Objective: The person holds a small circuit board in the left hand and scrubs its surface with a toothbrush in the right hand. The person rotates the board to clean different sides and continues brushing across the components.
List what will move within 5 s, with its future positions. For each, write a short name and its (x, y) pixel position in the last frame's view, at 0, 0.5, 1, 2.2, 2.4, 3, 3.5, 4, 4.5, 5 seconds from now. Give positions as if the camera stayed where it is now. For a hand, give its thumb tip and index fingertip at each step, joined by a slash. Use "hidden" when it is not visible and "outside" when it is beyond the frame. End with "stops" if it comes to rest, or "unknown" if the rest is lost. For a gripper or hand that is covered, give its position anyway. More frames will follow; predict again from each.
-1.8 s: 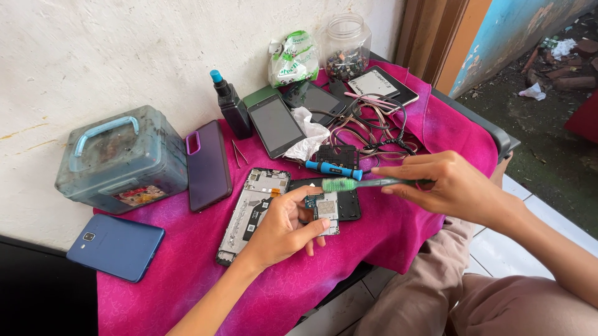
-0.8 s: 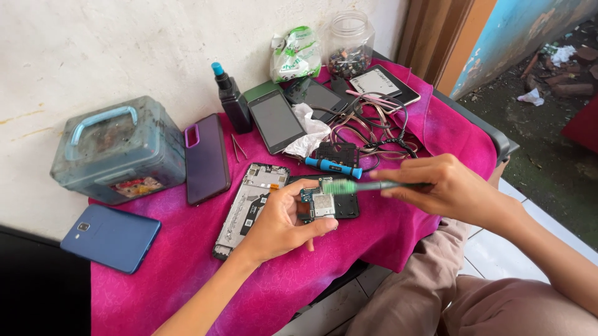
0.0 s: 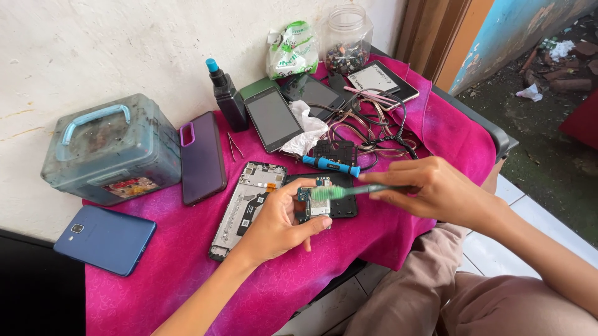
small phone circuit board: (316, 203) (316, 205) (317, 200) (314, 203) (315, 205) (312, 201) (312, 201) (311, 197) (307, 191) (312, 196)
green toothbrush: (387, 189) (380, 185) (379, 198) (368, 194) (370, 187) (385, 181) stops
left hand: (329, 228)/(326, 195) (328, 227)/(328, 194) (328, 228)/(329, 197) (322, 221)/(329, 196) (326, 219)/(333, 192) (320, 220)/(325, 190) (324, 216)/(325, 186) (326, 213)/(323, 182) (325, 211)/(318, 176) (328, 216)/(324, 182)
right hand: (374, 197)/(361, 183) (369, 193)/(358, 179) (364, 208)/(353, 193) (358, 200)/(345, 185) (362, 193)/(349, 178) (375, 186)/(366, 174) (382, 186)/(366, 163) (379, 187)/(365, 163) (379, 195)/(361, 172) (377, 194)/(361, 171)

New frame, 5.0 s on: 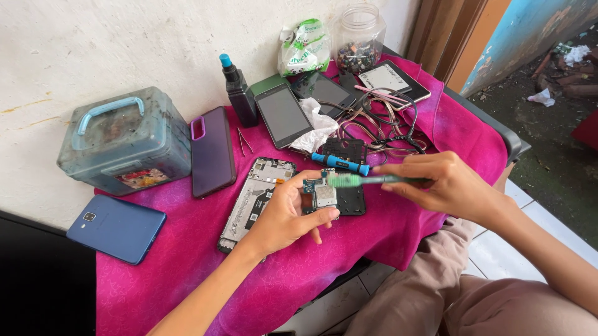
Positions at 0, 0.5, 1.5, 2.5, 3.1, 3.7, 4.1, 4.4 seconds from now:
small phone circuit board: (322, 193) (321, 193) (324, 193) (325, 192) (325, 191) (329, 180) (327, 178) (320, 170)
green toothbrush: (400, 179) (398, 175) (394, 184) (386, 191) (387, 192) (391, 188) (393, 190) (394, 184)
left hand: (338, 214)/(334, 180) (338, 212)/(337, 182) (337, 212)/(340, 184) (338, 214)/(340, 187) (337, 214)/(338, 189) (323, 186)/(336, 178) (318, 182)/(327, 171) (309, 176)/(313, 161)
right hand: (388, 193)/(372, 170) (385, 187)/(371, 165) (386, 199)/(368, 177) (376, 205)/(358, 186) (371, 200)/(360, 188) (380, 200)/(364, 182) (381, 200)/(363, 181) (382, 193)/(365, 172)

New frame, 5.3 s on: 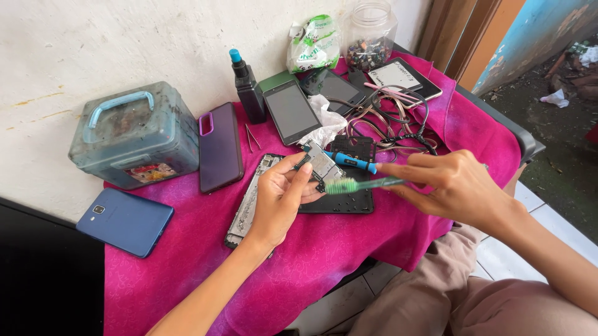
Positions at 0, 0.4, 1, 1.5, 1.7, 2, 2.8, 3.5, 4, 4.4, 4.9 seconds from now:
small phone circuit board: (321, 165) (321, 166) (323, 167) (328, 173) (332, 179) (335, 182) (333, 186) (330, 200) (339, 173) (334, 185) (331, 184)
green toothbrush: (403, 179) (403, 177) (401, 178) (410, 184) (417, 182) (423, 180) (420, 152) (389, 156) (414, 139) (411, 125) (412, 171)
left hand: (308, 167)/(306, 151) (311, 168)/(311, 152) (314, 171)/(315, 155) (318, 173)/(320, 159) (323, 179)/(326, 166) (325, 183)/(327, 168) (340, 202)/(333, 183) (342, 206)/(344, 202) (334, 189)/(330, 157) (335, 189)/(333, 173) (332, 185)/(332, 169)
right hand: (392, 189)/(379, 166) (392, 187)/(378, 165) (386, 190)/(376, 167) (401, 196)/(384, 174) (410, 196)/(392, 175) (417, 193)/(401, 169) (414, 164)/(409, 153) (355, 193)/(354, 186) (362, 167)/(363, 163) (414, 141)/(391, 128) (422, 185)/(418, 168)

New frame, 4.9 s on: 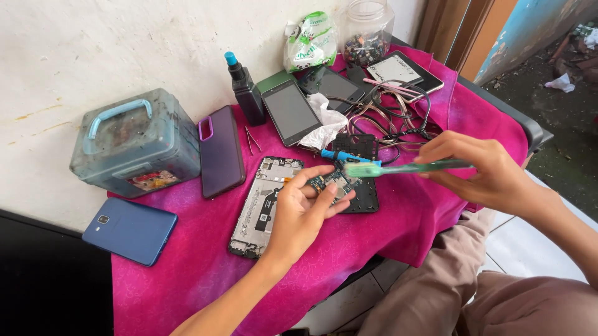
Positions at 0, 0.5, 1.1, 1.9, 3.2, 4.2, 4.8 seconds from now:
small phone circuit board: (335, 185) (317, 162) (263, 149) (344, 139) (346, 135) (352, 144) (340, 153)
green toothbrush: (417, 168) (427, 139) (435, 143) (416, 132) (415, 137) (422, 141) (415, 149)
left hand: (336, 186)/(336, 169) (315, 167)/(316, 153) (263, 154)/(259, 139) (342, 134)/(347, 124) (346, 136)/(351, 124) (349, 143)/(354, 131) (338, 154)/(340, 138)
right hand: (427, 181)/(422, 165) (424, 151)/(427, 133) (434, 153)/(431, 140) (422, 140)/(412, 123) (425, 139)/(406, 131) (425, 147)/(412, 138) (429, 151)/(406, 140)

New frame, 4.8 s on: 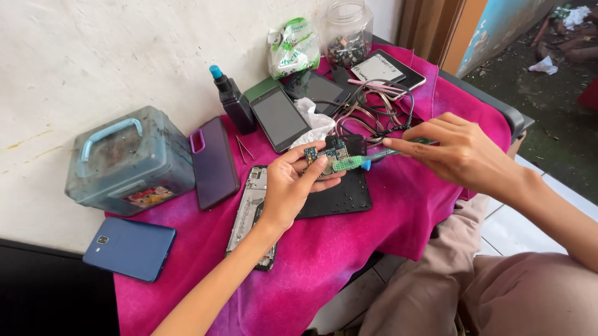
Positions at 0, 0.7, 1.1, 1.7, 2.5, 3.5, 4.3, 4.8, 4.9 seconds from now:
green toothbrush: (399, 149) (394, 154) (399, 151) (404, 153) (409, 148) (417, 149) (416, 154) (409, 148) (406, 149)
left hand: (325, 160)/(327, 144) (319, 157)/(321, 147) (323, 161)/(328, 150) (325, 163)/(330, 151) (327, 164)/(332, 152) (325, 163)/(329, 150) (327, 164)/(331, 152) stops
right hand: (413, 150)/(389, 141) (405, 158)/(381, 148) (407, 159)/(385, 146) (413, 162)/(390, 149) (414, 158)/(392, 140) (419, 159)/(398, 141) (420, 165)/(397, 147) (410, 160)/(390, 140) (408, 162)/(387, 143)

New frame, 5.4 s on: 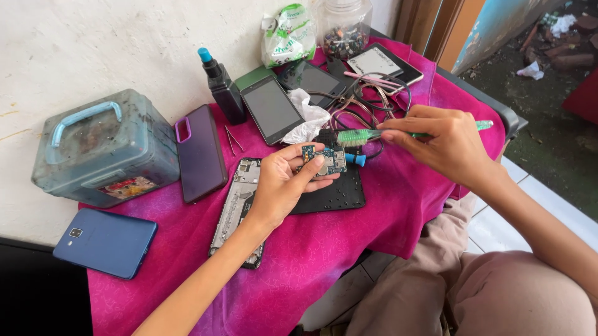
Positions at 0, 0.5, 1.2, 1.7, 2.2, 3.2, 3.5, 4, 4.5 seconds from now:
small phone circuit board: (325, 161) (328, 164) (327, 164) (327, 163) (329, 164) (331, 166) (337, 173) stops
green toothbrush: (413, 132) (416, 135) (407, 141) (409, 141) (403, 146) (390, 151) (387, 153) (397, 147) (393, 144)
left hand: (321, 159)/(325, 148) (325, 162)/(328, 149) (327, 162)/(328, 148) (328, 164)/(327, 146) (335, 172)/(329, 145) (338, 173)/(333, 149) (344, 177)/(341, 154) stops
right hand: (387, 135)/(383, 125) (389, 149)/(385, 137) (378, 147)/(376, 146) (380, 146)/(377, 146) (375, 152)/(370, 150) (365, 155)/(360, 151) (362, 160)/(357, 155) (371, 153)/(368, 149) (365, 150)/(362, 145)

